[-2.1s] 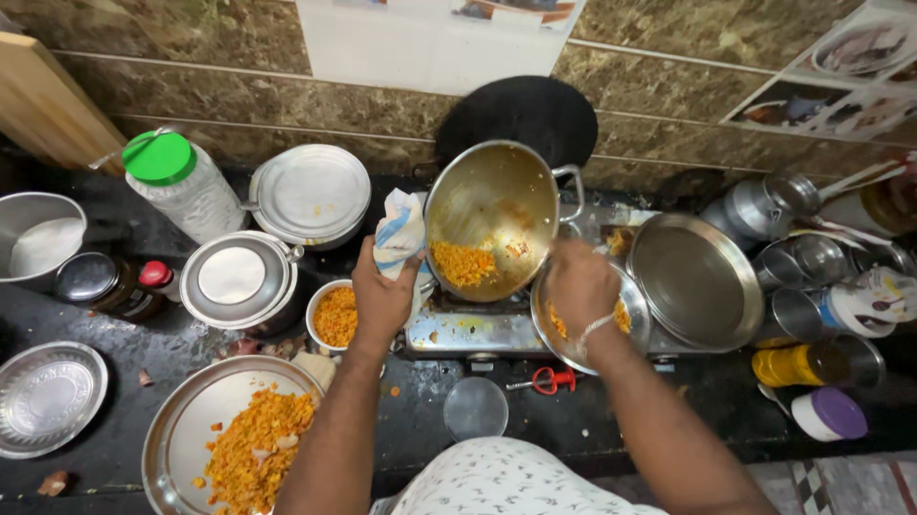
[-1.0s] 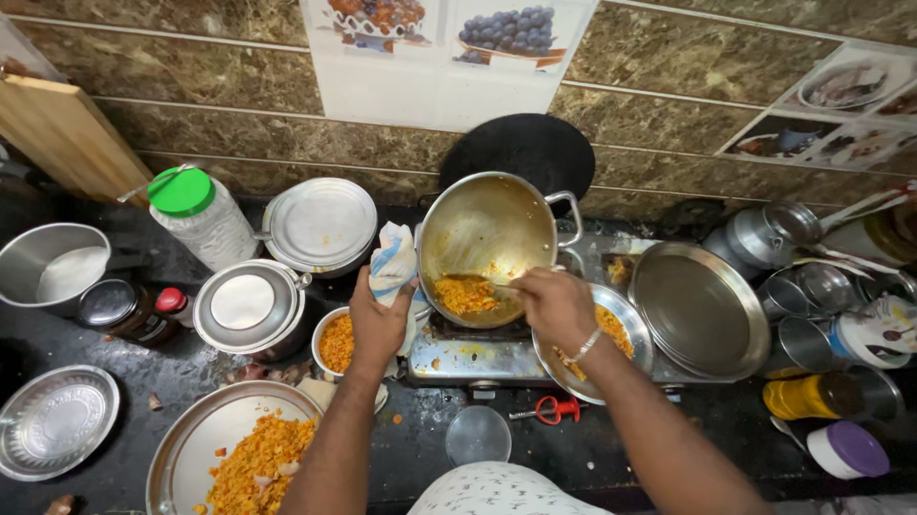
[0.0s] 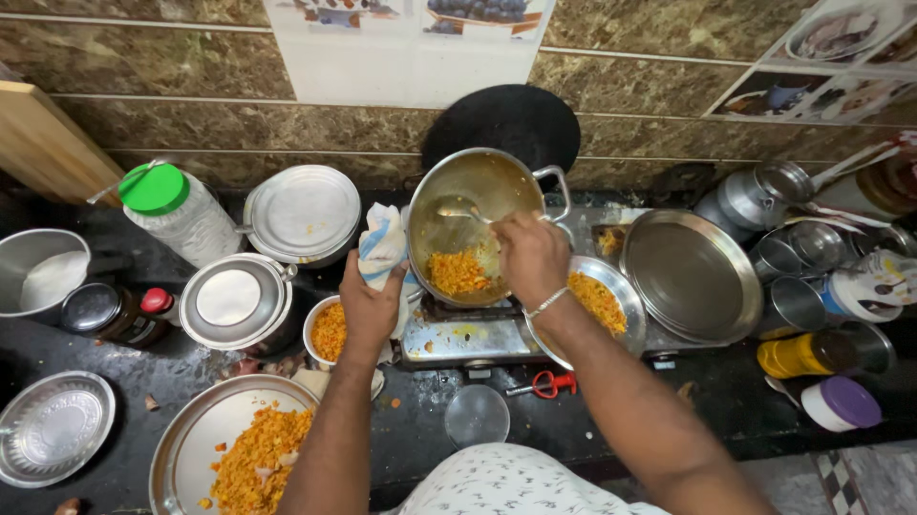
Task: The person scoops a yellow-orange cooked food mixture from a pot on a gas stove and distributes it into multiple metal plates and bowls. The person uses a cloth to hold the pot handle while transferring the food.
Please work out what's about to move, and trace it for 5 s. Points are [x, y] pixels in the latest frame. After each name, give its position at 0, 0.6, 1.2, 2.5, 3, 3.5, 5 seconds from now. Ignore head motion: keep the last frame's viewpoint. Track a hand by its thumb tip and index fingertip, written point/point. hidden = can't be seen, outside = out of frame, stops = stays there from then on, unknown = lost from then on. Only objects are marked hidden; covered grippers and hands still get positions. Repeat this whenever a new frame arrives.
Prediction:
two-handled steel pot: [476, 227] [477, 229] [478, 224] [435, 232] stops
steel serving spoon: [481, 220] [493, 237] [499, 289] [511, 238] [436, 270] [334, 386] [484, 273]
white cloth with blue stripes: [383, 248] [384, 248] [394, 249] [308, 325] [111, 447] outside [368, 298]
left hand: [403, 265]/[386, 251] [405, 265]/[389, 252] [415, 266]/[396, 256] [303, 300]/[289, 293] [73, 430]/[93, 404] outside [375, 287]/[366, 279]
right hand: [507, 244]/[497, 242] [503, 247]/[498, 245] [511, 296]/[512, 291] [527, 248]/[523, 243] [452, 279]/[449, 273] [346, 391]/[344, 378] [498, 283]/[494, 276]

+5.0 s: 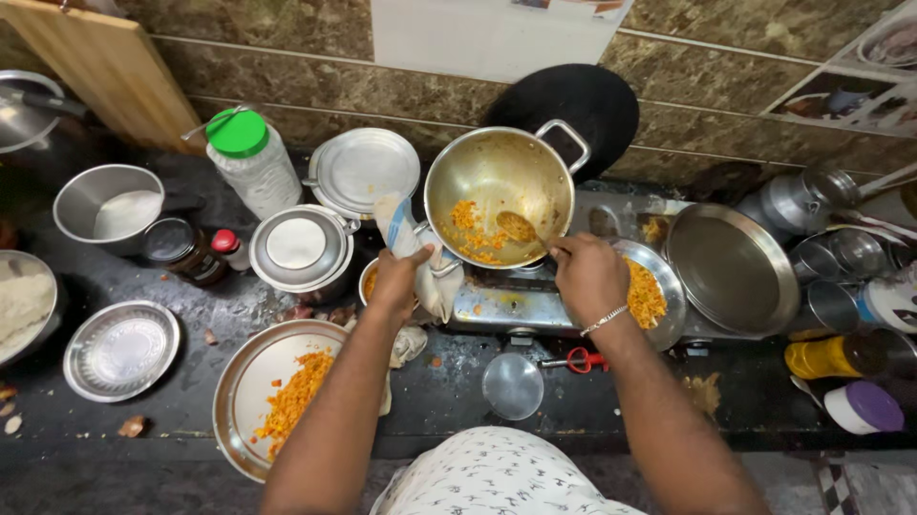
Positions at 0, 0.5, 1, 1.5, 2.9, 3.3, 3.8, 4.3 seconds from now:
steel serving spoon: [542, 243] [512, 256] [487, 224] [498, 239] [537, 230] [524, 236] [527, 228] [534, 214]
left hand: [427, 246]/[416, 239] [435, 259]/[411, 235] [436, 264]/[405, 239] [434, 262]/[399, 232] [435, 267]/[399, 236] [434, 267]/[404, 238] stops
right hand: [555, 253]/[551, 247] [531, 259]/[530, 253] [515, 241]/[503, 232] [523, 236]/[517, 234] [554, 230]/[549, 227] [543, 232]/[540, 230] [547, 235]/[545, 236] [550, 230]/[547, 226]

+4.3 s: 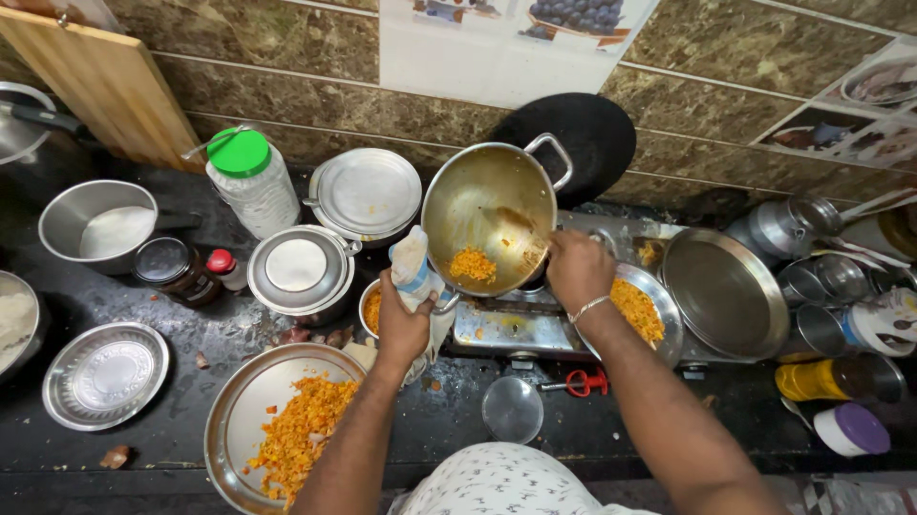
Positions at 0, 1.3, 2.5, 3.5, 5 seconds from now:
two-handled steel pot: [489, 219] [488, 216] [493, 214] [469, 209] [487, 212]
steel serving spoon: [536, 236] [530, 264] [479, 260] [411, 292] [528, 239]
right hand: [552, 251]/[549, 248] [540, 273]/[539, 267] [500, 276]/[494, 264] [436, 305]/[435, 290] [547, 253]/[541, 249]

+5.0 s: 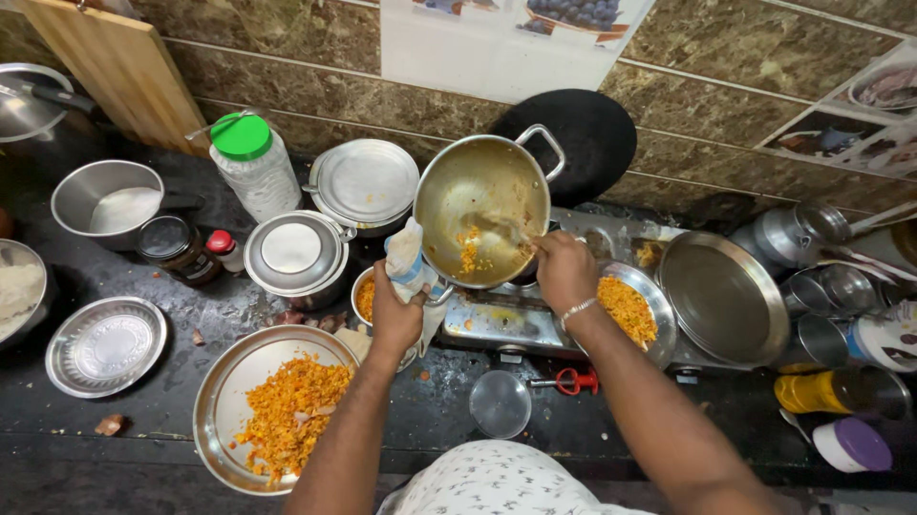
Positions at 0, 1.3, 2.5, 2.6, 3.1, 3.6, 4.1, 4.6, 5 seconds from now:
steel serving spoon: [521, 239] [515, 258] [534, 242] [533, 246] [464, 251] [476, 241] [309, 379] [477, 261] [507, 253]
white cloth with blue stripes: [410, 267] [412, 271] [412, 271] [412, 271] [433, 267] [408, 274] [425, 266] [424, 276] [415, 274]
right hand: [539, 254]/[534, 249] [540, 270]/[521, 267] [545, 250]/[541, 240] [545, 259]/[539, 254] [479, 271]/[473, 260] [498, 257]/[493, 245] [353, 385]/[328, 376] [491, 277]/[494, 264] [519, 261]/[517, 256]

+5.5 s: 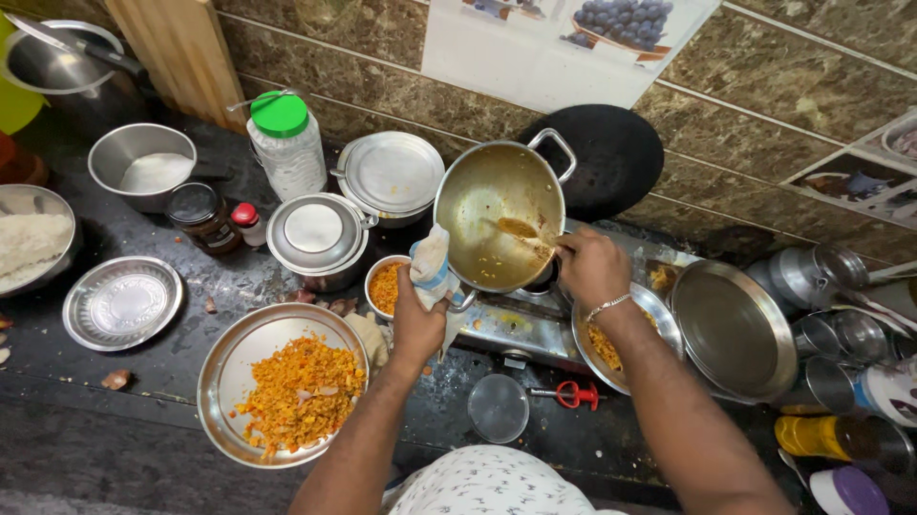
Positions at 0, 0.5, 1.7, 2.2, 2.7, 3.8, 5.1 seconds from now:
two-handled steel pot: [499, 216] [500, 216] [505, 213] [508, 213] [509, 212] [508, 213] [478, 211]
steel serving spoon: [543, 243] [524, 257] [517, 278] [548, 262] [500, 275] [504, 253] [527, 253]
white cloth with blue stripes: [433, 272] [433, 273] [436, 269] [437, 268] [436, 269] [434, 267] [412, 273]
left hand: [450, 293]/[423, 260] [453, 292]/[425, 260] [448, 293]/[415, 253] [451, 292]/[424, 255] [449, 290]/[420, 256] [450, 292]/[421, 255] [435, 286]/[401, 265]
right hand: [559, 251]/[556, 245] [545, 258]/[540, 253] [533, 283]/[532, 274] [553, 266]/[553, 261] [516, 284]/[511, 272] [525, 273]/[518, 260] [550, 271]/[541, 271]

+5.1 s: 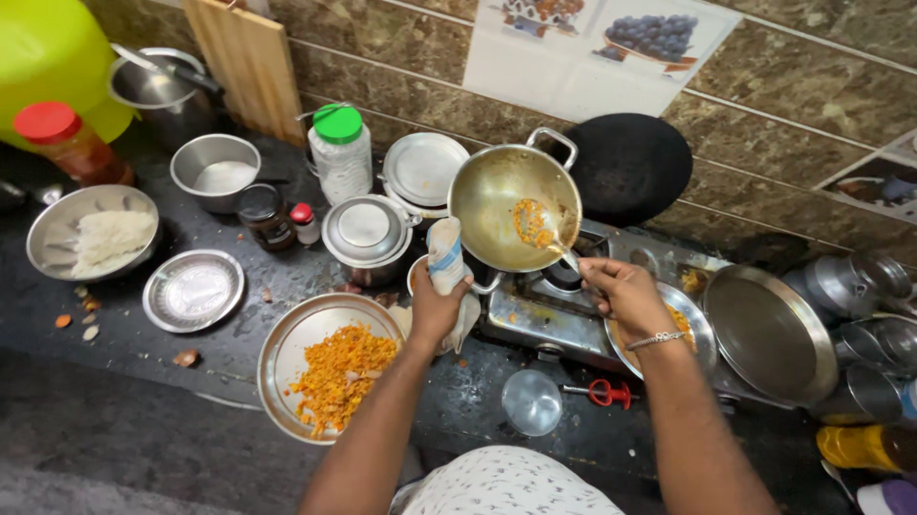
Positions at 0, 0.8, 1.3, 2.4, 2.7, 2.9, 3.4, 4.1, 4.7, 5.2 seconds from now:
steel serving spoon: [560, 249] [389, 339] [509, 227] [418, 320] [395, 338] [362, 352] [351, 376] [348, 402] [345, 401] [347, 389]
white cloth with blue stripes: [449, 266] [164, 417] [212, 381] [236, 290] [260, 301] stops
left hand: [470, 278]/[439, 258] [149, 428]/[142, 410] [198, 383]/[195, 366] [234, 306]/[190, 290] [371, 359]/[381, 363] [367, 362]/[379, 360] [356, 399]/[363, 397] [347, 419]/[356, 415] [343, 418]/[348, 418] [350, 411]/[355, 406]
right hand: [582, 266]/[574, 267] [416, 348]/[410, 340] [518, 233]/[522, 228] [436, 331]/[434, 328] [415, 360]/[410, 346] [383, 378]/[396, 367] [344, 358]/[352, 291] [336, 362]/[337, 311] [354, 339]/[350, 317] [334, 383]/[326, 325]

